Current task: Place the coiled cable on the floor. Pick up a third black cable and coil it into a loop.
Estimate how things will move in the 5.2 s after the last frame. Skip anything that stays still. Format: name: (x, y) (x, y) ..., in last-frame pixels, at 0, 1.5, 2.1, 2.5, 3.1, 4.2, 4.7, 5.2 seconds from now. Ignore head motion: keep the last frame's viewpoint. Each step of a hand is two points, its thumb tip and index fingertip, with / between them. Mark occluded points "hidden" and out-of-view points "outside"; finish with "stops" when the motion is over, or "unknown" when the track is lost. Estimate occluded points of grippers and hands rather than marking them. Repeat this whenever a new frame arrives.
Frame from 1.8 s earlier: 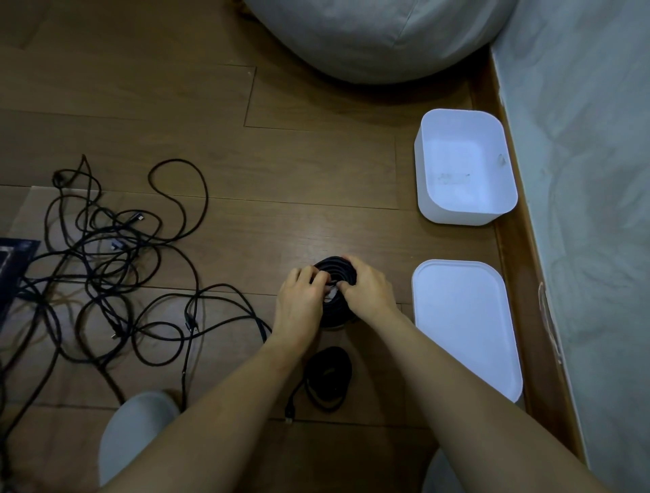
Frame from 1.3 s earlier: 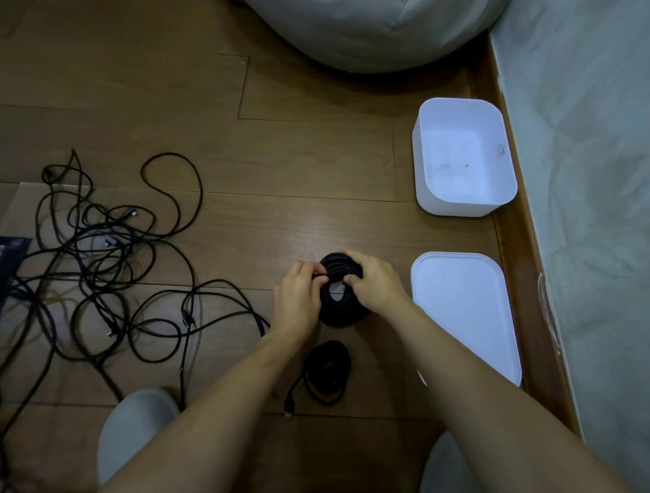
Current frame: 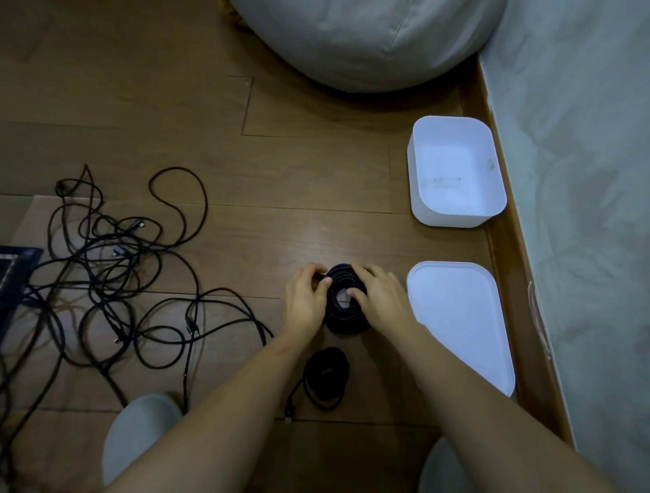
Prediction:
large coiled black cable: (345, 299) (351, 314) stops
long loose black cable: (236, 303) (251, 350) (232, 312) (155, 120) outside hidden hidden hidden
left hand: (327, 277)/(326, 273) (251, 372)/(245, 350) (216, 317)/(215, 315) outside/(0, 109) unknown
right hand: (350, 286)/(355, 259) (287, 327)/(291, 287) (243, 321)/(244, 332) (233, 161)/(258, 202) unknown

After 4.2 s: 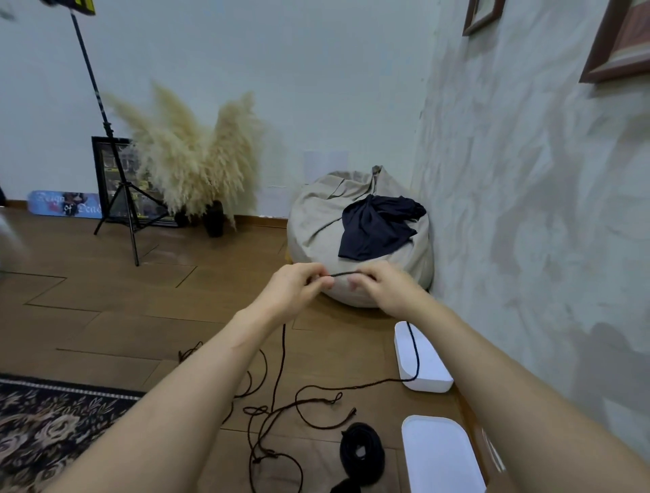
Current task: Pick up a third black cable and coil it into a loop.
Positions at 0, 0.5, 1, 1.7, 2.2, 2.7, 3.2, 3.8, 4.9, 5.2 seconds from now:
long loose black cable: (342, 273) (346, 275) (344, 278) (349, 276) (356, 272) (354, 282) (352, 279) (353, 273) stops
left hand: (332, 278)/(326, 289) (326, 282)/(323, 295) (319, 281)/(318, 294) (328, 284)/(323, 298) (314, 279)/(313, 293) (335, 281)/(334, 294) (345, 279)/(344, 290) (333, 281)/(325, 295) (325, 274)/(325, 283) (320, 266)/(318, 275)
right hand: (350, 275)/(355, 293) (370, 270)/(368, 285) (372, 273)/(371, 286) (374, 272)/(374, 289) (402, 266)/(399, 282) (374, 277)/(372, 290) (359, 279)/(359, 290) (382, 264)/(378, 277) (368, 272)/(369, 290) (367, 292)/(372, 295)

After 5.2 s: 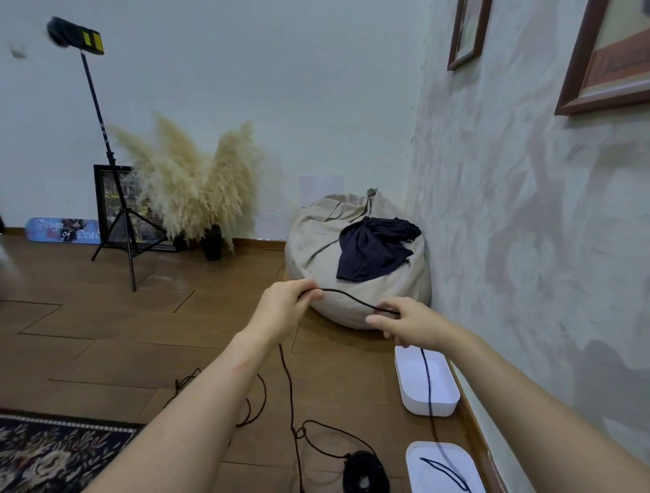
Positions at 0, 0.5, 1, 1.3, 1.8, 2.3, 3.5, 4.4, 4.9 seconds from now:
long loose black cable: (347, 295) (350, 305) (350, 298) (349, 311) (345, 311) (347, 320) (348, 323) (352, 328) (341, 315)
left hand: (319, 290)/(318, 299) (336, 302)/(332, 311) (332, 303)/(328, 317) (342, 311)/(340, 325) (341, 315)/(336, 327) (349, 323)/(339, 333) (341, 307)/(337, 326) (352, 327)/(352, 326) (325, 315)/(327, 321)
right hand: (366, 314)/(370, 317) (354, 312)/(360, 324) (371, 298)/(371, 315) (355, 315)/(357, 321) (357, 307)/(358, 319) (357, 314)/(355, 320) (346, 317)/(355, 323) (357, 326)/(352, 322) (352, 316)/(351, 323)

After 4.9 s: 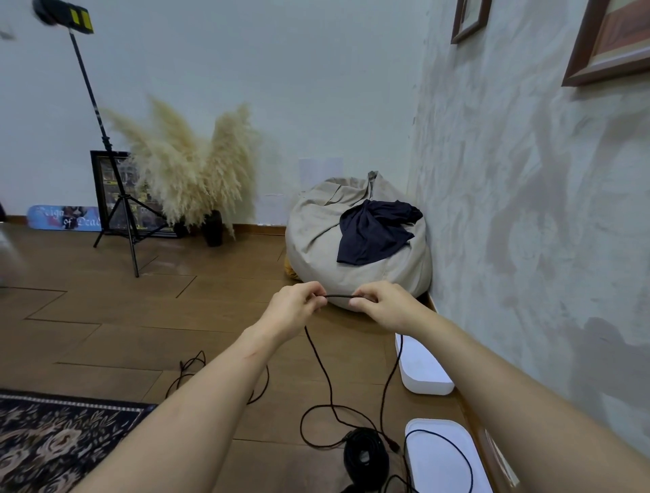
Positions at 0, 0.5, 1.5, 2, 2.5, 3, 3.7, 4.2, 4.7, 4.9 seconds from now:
long loose black cable: (339, 296) (344, 290) (345, 290) (345, 282) (343, 280) (346, 279) (346, 280) (345, 276) (353, 266) (357, 270)
left hand: (323, 296)/(325, 302) (332, 289)/(329, 304) (340, 283)/(335, 293) (334, 283)/(327, 293) (315, 280)/(311, 289) (321, 280)/(318, 289) (324, 284)/(314, 294) (309, 281)/(302, 294) (342, 276)/(334, 286) (341, 277)/(338, 289)
right hand: (351, 296)/(349, 303) (359, 283)/(355, 293) (346, 294)/(346, 302) (359, 277)/(357, 291) (371, 280)/(373, 294) (374, 275)/(372, 288) (371, 275)/(373, 291) (384, 276)/(388, 293) (359, 294)/(361, 273) (365, 277)/(374, 263)

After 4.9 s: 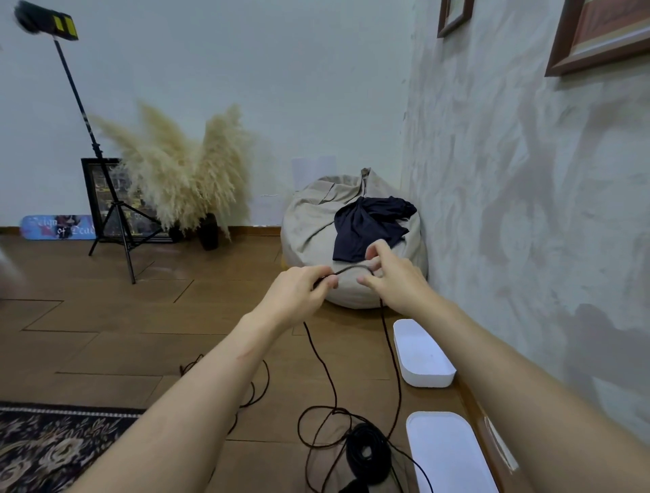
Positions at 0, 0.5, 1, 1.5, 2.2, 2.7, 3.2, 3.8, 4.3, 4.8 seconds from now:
long loose black cable: (349, 267) (345, 269) (346, 267) (338, 266) (338, 276) (341, 285) (338, 289) (344, 262) (340, 300) (344, 277)
left hand: (333, 274)/(331, 286) (308, 270)/(302, 284) (314, 269)/(311, 281) (307, 269)/(303, 281) (307, 280)/(303, 291) (323, 286)/(320, 299) (319, 292)/(316, 307) (336, 296)/(330, 314) (311, 299)/(301, 314) (290, 277)/(284, 292)
right hand: (357, 274)/(366, 259) (390, 265)/(389, 278) (380, 266)/(383, 281) (371, 264)/(372, 281) (368, 288)/(366, 293) (358, 294)/(358, 293) (359, 287)/(356, 285) (356, 290)/(354, 285) (364, 288)/(386, 306) (397, 284)/(406, 299)

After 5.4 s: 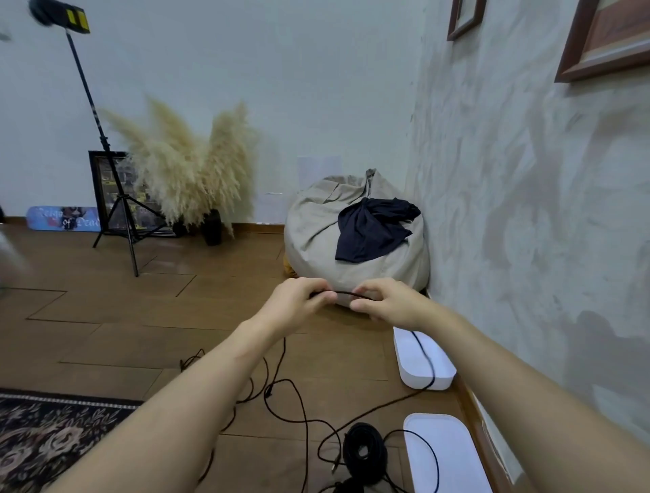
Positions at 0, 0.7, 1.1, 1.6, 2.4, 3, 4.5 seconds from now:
long loose black cable: (345, 293) (350, 285) (351, 289) (354, 296) (341, 282) (343, 306) (357, 295)
left hand: (334, 293)/(329, 304) (321, 292)/(320, 309) (333, 295)/(332, 316) (346, 303)/(352, 322) (343, 271)/(357, 266) (347, 295)/(354, 305) (364, 296)/(378, 299)
right hand: (349, 303)/(351, 307) (384, 280)/(385, 294) (366, 285)/(365, 290) (361, 281)/(360, 286) (355, 290)/(341, 296) (348, 299)/(351, 310) (369, 275)/(361, 275)

